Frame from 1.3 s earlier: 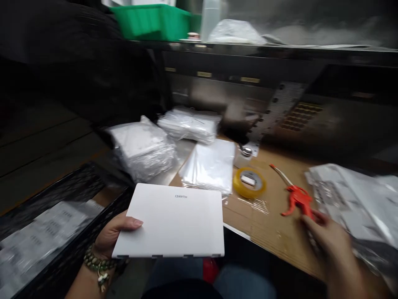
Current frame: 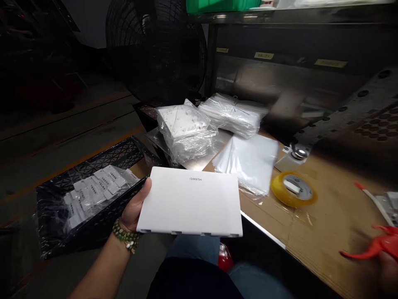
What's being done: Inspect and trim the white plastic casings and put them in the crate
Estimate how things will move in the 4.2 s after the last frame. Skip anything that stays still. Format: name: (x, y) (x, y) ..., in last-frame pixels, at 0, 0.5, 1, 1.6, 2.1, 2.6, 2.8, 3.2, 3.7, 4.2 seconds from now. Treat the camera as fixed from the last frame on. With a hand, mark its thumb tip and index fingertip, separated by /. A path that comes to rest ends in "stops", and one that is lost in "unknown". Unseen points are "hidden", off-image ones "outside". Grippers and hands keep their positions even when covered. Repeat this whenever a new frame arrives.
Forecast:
white plastic casing: (192, 202) (230, 211) (267, 203) (272, 206) (227, 182) (232, 164) (233, 166) (235, 171) (241, 167) (248, 170)
small white wiping pad: (291, 187) (291, 187) (291, 187) (291, 187) (290, 185) (297, 175) (300, 171) (299, 152) (306, 149) hidden
left hand: (150, 180)/(173, 187) (195, 185)/(200, 189) (225, 189)/(226, 189) (234, 196)/(235, 195) (206, 175)/(210, 164) (212, 158)/(220, 154) (216, 159)/(221, 155) (221, 166)/(224, 161) (227, 161)/(233, 157) (244, 166)/(232, 143)

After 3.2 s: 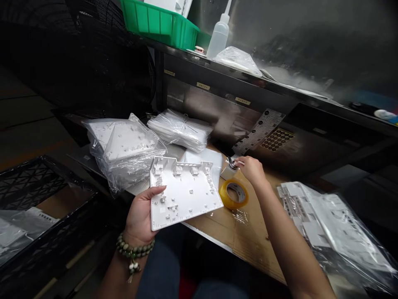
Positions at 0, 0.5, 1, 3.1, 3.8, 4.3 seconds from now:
white plastic casing: (183, 191) (188, 187) (192, 191) (186, 222) (197, 232) (197, 208)
small white wiping pad: (235, 163) (238, 161) hidden (241, 187) (204, 186) (248, 183)
left hand: (167, 190)/(174, 181) (173, 185)/(182, 177) (186, 189)/(179, 164) (155, 225)/(162, 198) (204, 231)/(196, 191) (167, 195)/(184, 180)
right hand: (238, 163)/(235, 162) (236, 161)/(233, 162) (182, 231)/(178, 226) (252, 194)/(250, 191) (209, 192)/(206, 187) (248, 183)/(250, 184)

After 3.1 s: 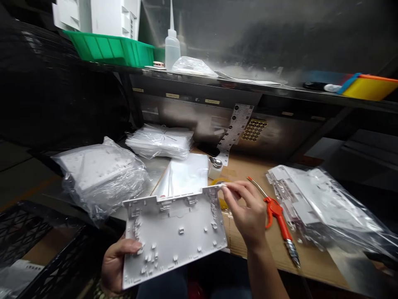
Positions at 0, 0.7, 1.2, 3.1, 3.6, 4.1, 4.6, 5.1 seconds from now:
white plastic casing: (175, 234) (180, 242) (174, 218) (82, 295) (141, 275) (197, 257) (249, 239) (267, 234)
red air blow gun: (274, 210) (274, 210) (274, 210) hidden (243, 258) (274, 203) (277, 200) (277, 200)
small white wiping pad: (223, 185) (175, 194) (232, 180) (224, 192) stops
left hand: (140, 246)/(147, 215) (183, 240)/(177, 200) (137, 213)/(161, 192) outside unknown
right hand: (228, 190)/(226, 187) (176, 199)/(172, 195) (230, 179)/(234, 179) unknown

